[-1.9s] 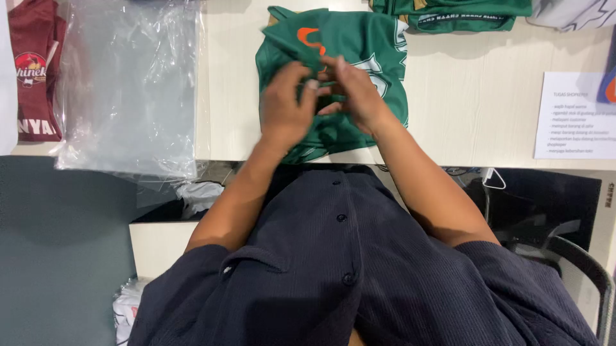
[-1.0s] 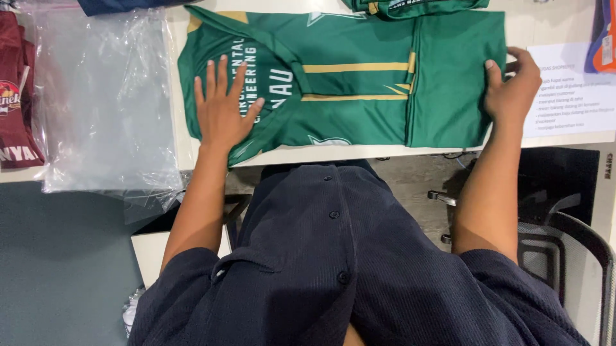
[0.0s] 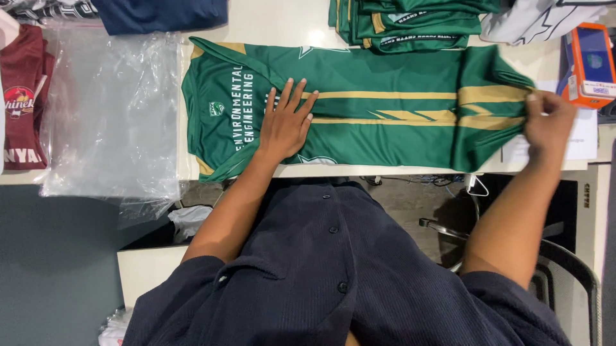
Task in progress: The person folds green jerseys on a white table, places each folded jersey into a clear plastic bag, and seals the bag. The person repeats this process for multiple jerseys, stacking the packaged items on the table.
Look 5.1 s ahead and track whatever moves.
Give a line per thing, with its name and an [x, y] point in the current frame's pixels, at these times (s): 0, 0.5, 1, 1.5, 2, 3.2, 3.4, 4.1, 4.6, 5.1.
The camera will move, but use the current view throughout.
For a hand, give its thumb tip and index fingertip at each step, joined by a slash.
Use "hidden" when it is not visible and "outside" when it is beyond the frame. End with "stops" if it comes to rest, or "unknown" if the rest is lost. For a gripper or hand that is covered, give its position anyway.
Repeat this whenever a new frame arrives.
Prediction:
green number 10 jersey: [356, 108] [365, 107] [355, 109] [346, 111] [349, 108] [366, 108] [371, 113] [373, 100] [354, 96] [360, 113]
left hand: [310, 116]/[316, 92] [308, 120]/[297, 96] [294, 127]/[288, 107] [306, 179]/[315, 177] [286, 130]/[302, 124] [321, 153]/[314, 128] [300, 103]/[311, 75] unknown
right hand: [528, 92]/[528, 89] [418, 113]/[429, 100] [303, 104]/[300, 95] [333, 43]/[337, 39] [324, 63]/[323, 55] [337, 71]/[338, 62] [319, 111]/[311, 89] [538, 75]/[548, 64] [465, 108]/[466, 85] [499, 182]/[506, 176]

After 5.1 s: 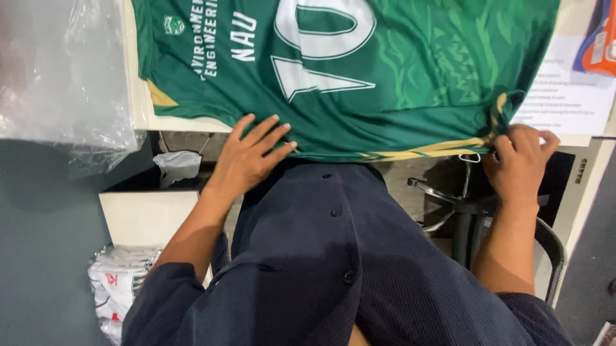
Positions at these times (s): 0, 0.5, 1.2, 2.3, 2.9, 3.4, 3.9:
green number 10 jersey: [346, 62] [344, 65] [353, 63] [346, 65] [333, 71] [338, 85] [349, 69]
left hand: [279, 156]/[293, 146] [238, 112]/[180, 60] [227, 130]/[174, 85] [279, 137]/[263, 118] [266, 138]/[265, 132] [216, 133]/[212, 127] [192, 114]/[185, 90]
right hand: [490, 153]/[499, 147] [525, 127]/[576, 129] [499, 167]/[493, 169] [493, 157]/[483, 150] [489, 166]/[480, 161] [564, 134]/[561, 128] [510, 101]/[541, 76]

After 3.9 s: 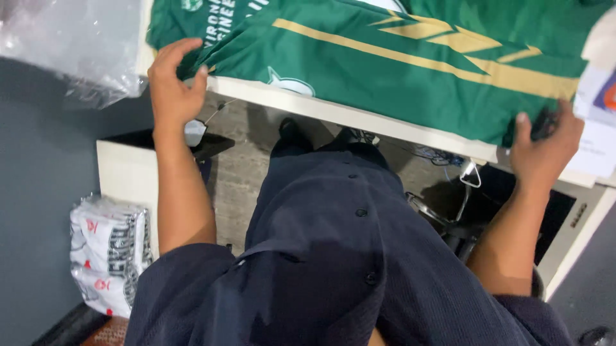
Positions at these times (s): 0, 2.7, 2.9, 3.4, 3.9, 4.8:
green number 10 jersey: [366, 58] [370, 59] [360, 54] [347, 59] [309, 31] [389, 54]
left hand: [199, 70]/[196, 43] outside outside [368, 16]/[386, 16] [376, 64]/[384, 22] [343, 44]/[363, 38]
right hand: [522, 126]/[558, 105] [511, 123]/[536, 105] [522, 123]/[550, 109] [548, 86]/[573, 74] [445, 65]/[472, 43] [483, 74]/[517, 34]

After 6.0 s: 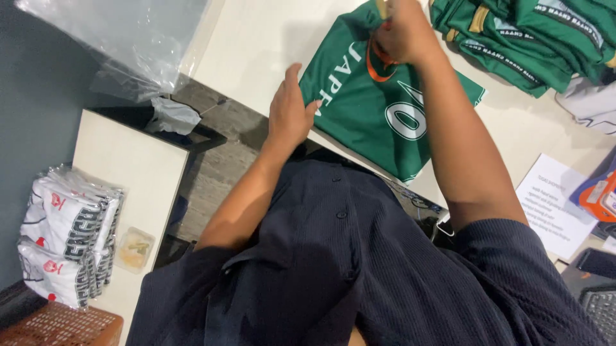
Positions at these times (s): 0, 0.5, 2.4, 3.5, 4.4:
green number 10 jersey: [385, 96] [406, 49] [374, 51] [429, 81] [429, 81]
clear plastic bag: [111, 38] [111, 38] hidden [392, 97] [485, 75]
left hand: [319, 101]/[298, 62] [311, 83]/[327, 65] unknown
right hand: [379, 31]/[387, 23] [497, 49]/[500, 23] [437, 116]/[442, 93] [424, 96]/[420, 105] [446, 146]/[435, 138]

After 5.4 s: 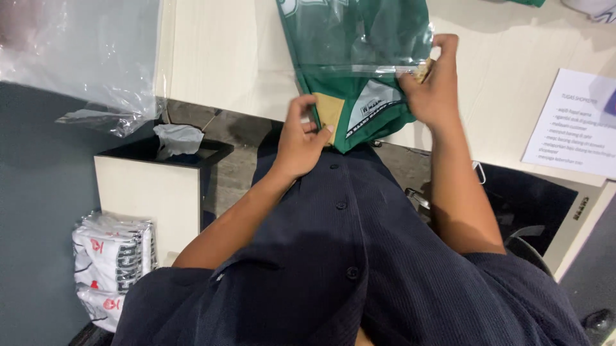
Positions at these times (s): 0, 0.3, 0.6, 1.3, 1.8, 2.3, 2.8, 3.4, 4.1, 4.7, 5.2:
green number 10 jersey: [356, 62] [357, 57] [342, 37] [366, 57] [411, 164] [408, 78] [373, 33] [332, 6] outside [320, 6] [347, 31]
clear plastic bag: [346, 38] [346, 38] [346, 38] [348, 24] [373, 10] [348, 6] [333, 4] [331, 18] [328, 19] [325, 29] [356, 38]
left hand: [330, 129]/[314, 101] [350, 129]/[349, 105] [359, 113]/[358, 93] [282, 37]/[287, 32] [318, 23]/outside [364, 94]/[389, 62] [366, 91]/[395, 63] [366, 117]/[410, 88] [339, 94]/[304, 47] [343, 64]/[333, 56] [312, 83]/[277, 49]
right hand: [404, 74]/[423, 48] [405, 92]/[396, 62] [347, 133]/[356, 70] [405, 112]/[397, 85] [484, 186]/[468, 155] [424, 107]/[423, 92] [379, 104]/[382, 72] [360, 68]/[357, 36] [345, 50]/[345, 22] [351, 50]/[330, 14] [362, 29]/[328, 14]

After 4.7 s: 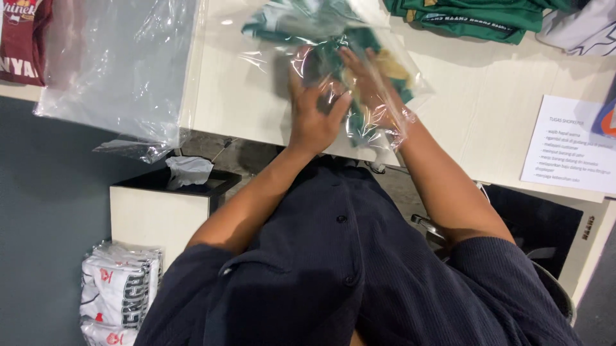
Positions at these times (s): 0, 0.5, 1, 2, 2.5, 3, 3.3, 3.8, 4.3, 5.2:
green number 10 jersey: [332, 48] [354, 68] [338, 39] [333, 102] [333, 102] [333, 102] [333, 102] [329, 97] [334, 86] [330, 70]
clear plastic bag: [332, 67] [359, 74] [353, 63] [354, 95] [349, 81] [337, 103] [338, 100] [336, 94] [339, 86] [334, 73]
left hand: [349, 96]/[340, 89] [321, 113]/[289, 85] [319, 142]/[316, 128] [304, 141]/[310, 143] [300, 134]/[303, 136] [288, 165]/[286, 151] [289, 163]/[287, 156] [280, 152]/[284, 150] [282, 124]/[275, 129] [355, 77]/[344, 27]
right hand: [355, 84]/[336, 55] [364, 67]/[334, 55] [369, 20]/[338, 6] [312, 155]/[309, 143] [327, 157]/[322, 147] [565, 177]/[578, 162] [435, 129]/[435, 119] [413, 122]/[413, 120] [409, 102]/[406, 111] [357, 65]/[357, 29]

